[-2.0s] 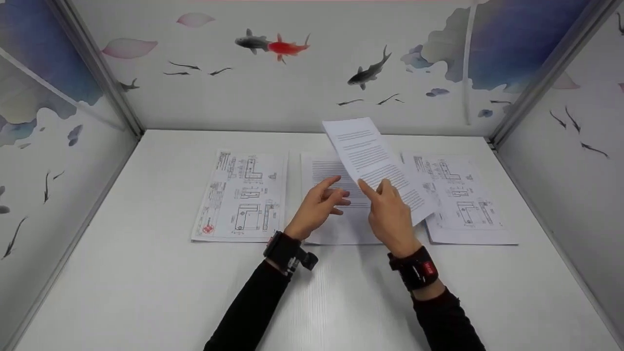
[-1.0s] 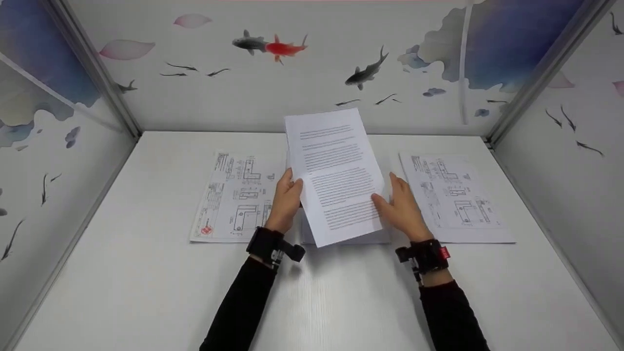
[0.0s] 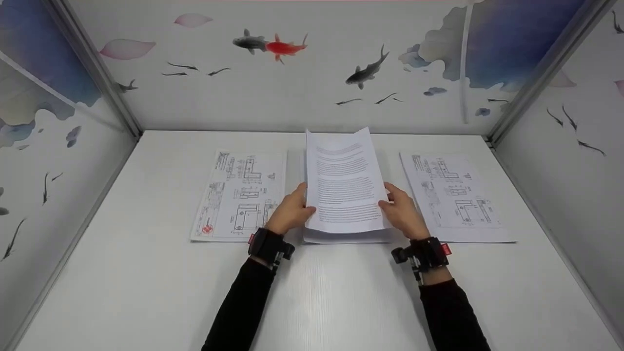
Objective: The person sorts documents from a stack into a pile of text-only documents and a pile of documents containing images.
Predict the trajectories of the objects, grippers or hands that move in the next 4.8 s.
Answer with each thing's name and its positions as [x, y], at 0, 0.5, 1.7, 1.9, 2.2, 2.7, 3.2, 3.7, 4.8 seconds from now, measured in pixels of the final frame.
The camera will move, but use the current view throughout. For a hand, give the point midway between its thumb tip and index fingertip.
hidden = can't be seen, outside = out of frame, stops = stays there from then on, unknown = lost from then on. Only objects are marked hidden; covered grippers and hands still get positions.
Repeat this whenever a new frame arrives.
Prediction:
printed text document: [345, 183] [342, 192] stops
left hand: [318, 195] [312, 204] [308, 222] [308, 222] [308, 222] [313, 199] [319, 197] stops
right hand: [386, 192] [384, 201] [384, 217] [384, 216] [383, 216] [411, 203] [428, 218] [440, 204] [440, 194]

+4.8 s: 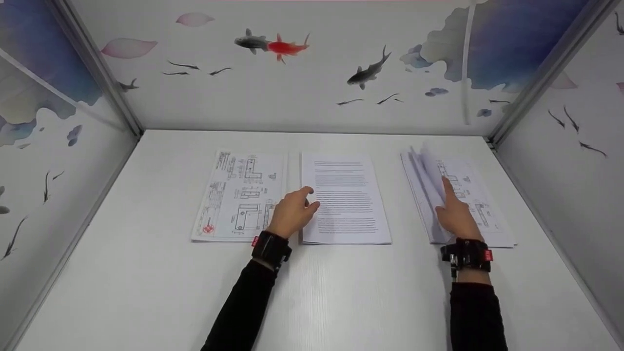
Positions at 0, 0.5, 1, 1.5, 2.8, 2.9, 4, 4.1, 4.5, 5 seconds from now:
technical drawing document: [462, 194] [461, 193] [443, 175] [398, 160] [329, 172] [331, 174] [318, 172] [317, 166] [286, 160] [250, 172]
left hand: [321, 197] [319, 192] [322, 190] [335, 190] [305, 176] [304, 176] [292, 175] [289, 179] [254, 183] [213, 192]
right hand: [441, 195] [439, 204] [425, 191] [385, 192] [374, 192] [376, 192] [366, 187] [363, 185] [328, 175] [294, 190]

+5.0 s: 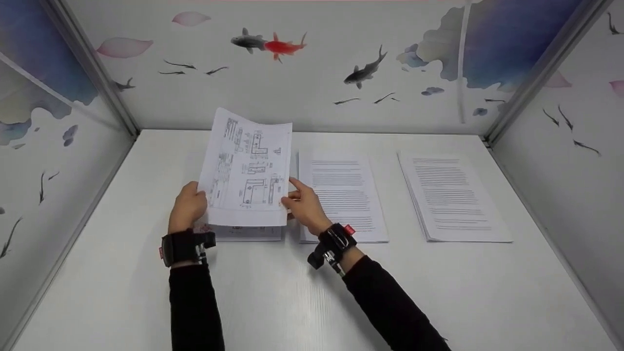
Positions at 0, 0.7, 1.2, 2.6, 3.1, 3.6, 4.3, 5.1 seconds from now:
technical drawing document: [248, 172] [242, 188] [244, 193] stops
left hand: [210, 191] [205, 202] [212, 205] [237, 177] [272, 181] [284, 186] [282, 188] [280, 189]
right hand: [292, 189] [281, 203] [282, 215] [345, 182] [416, 197] [428, 207] [440, 197] [441, 201]

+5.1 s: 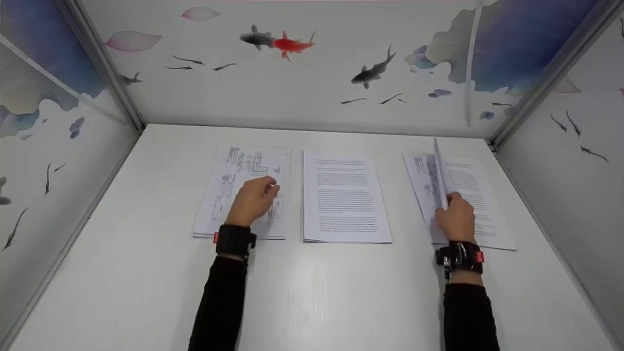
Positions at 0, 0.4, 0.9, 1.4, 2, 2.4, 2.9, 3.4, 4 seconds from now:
printed text document: [465, 194] [463, 196] [453, 187] [411, 166] [357, 167] [348, 161] [337, 166] [352, 172] [346, 192]
left hand: [285, 187] [294, 189] [311, 188] [326, 182] [329, 171] [328, 176] [309, 170] [318, 183] [318, 212]
right hand: [446, 204] [448, 205] [440, 194] [401, 185] [353, 193] [337, 199] [386, 183] [394, 184] [386, 199]

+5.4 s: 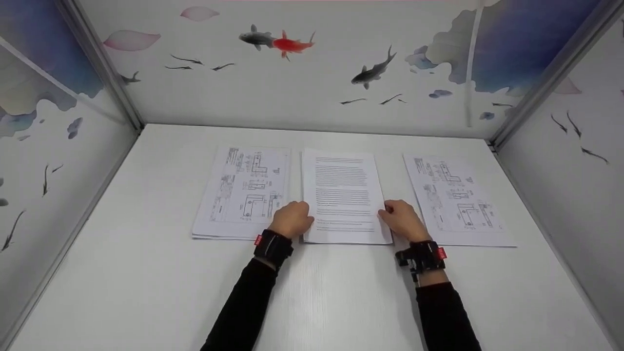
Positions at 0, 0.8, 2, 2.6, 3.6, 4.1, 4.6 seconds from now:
technical drawing document: [457, 198] [457, 198] [463, 196] [461, 196] [443, 184] [416, 169] [369, 167]
left hand: [313, 220] [314, 200] [321, 205] [321, 207] [329, 198] [331, 198] [339, 187]
right hand: [385, 215] [427, 210] [438, 208] [447, 201] [432, 191] [412, 187] [372, 193]

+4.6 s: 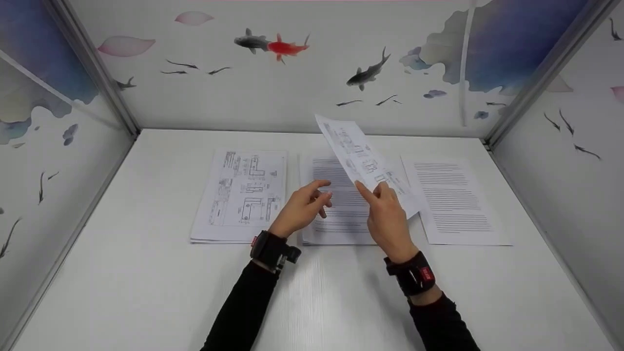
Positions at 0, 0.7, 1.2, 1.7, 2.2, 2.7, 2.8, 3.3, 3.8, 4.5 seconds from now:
technical drawing document: [366, 169] [334, 163] [325, 170] [319, 175] [319, 165] [294, 164] [288, 163] [256, 169] [244, 190] [244, 195]
left hand: [336, 189] [325, 180] [302, 169] [291, 163] [289, 169] [261, 176] [254, 176] [220, 186] [207, 197] [214, 212]
right hand: [369, 193] [330, 207] [370, 187] [366, 191] [362, 189] [333, 186] [327, 186] [290, 193] [282, 211] [286, 231]

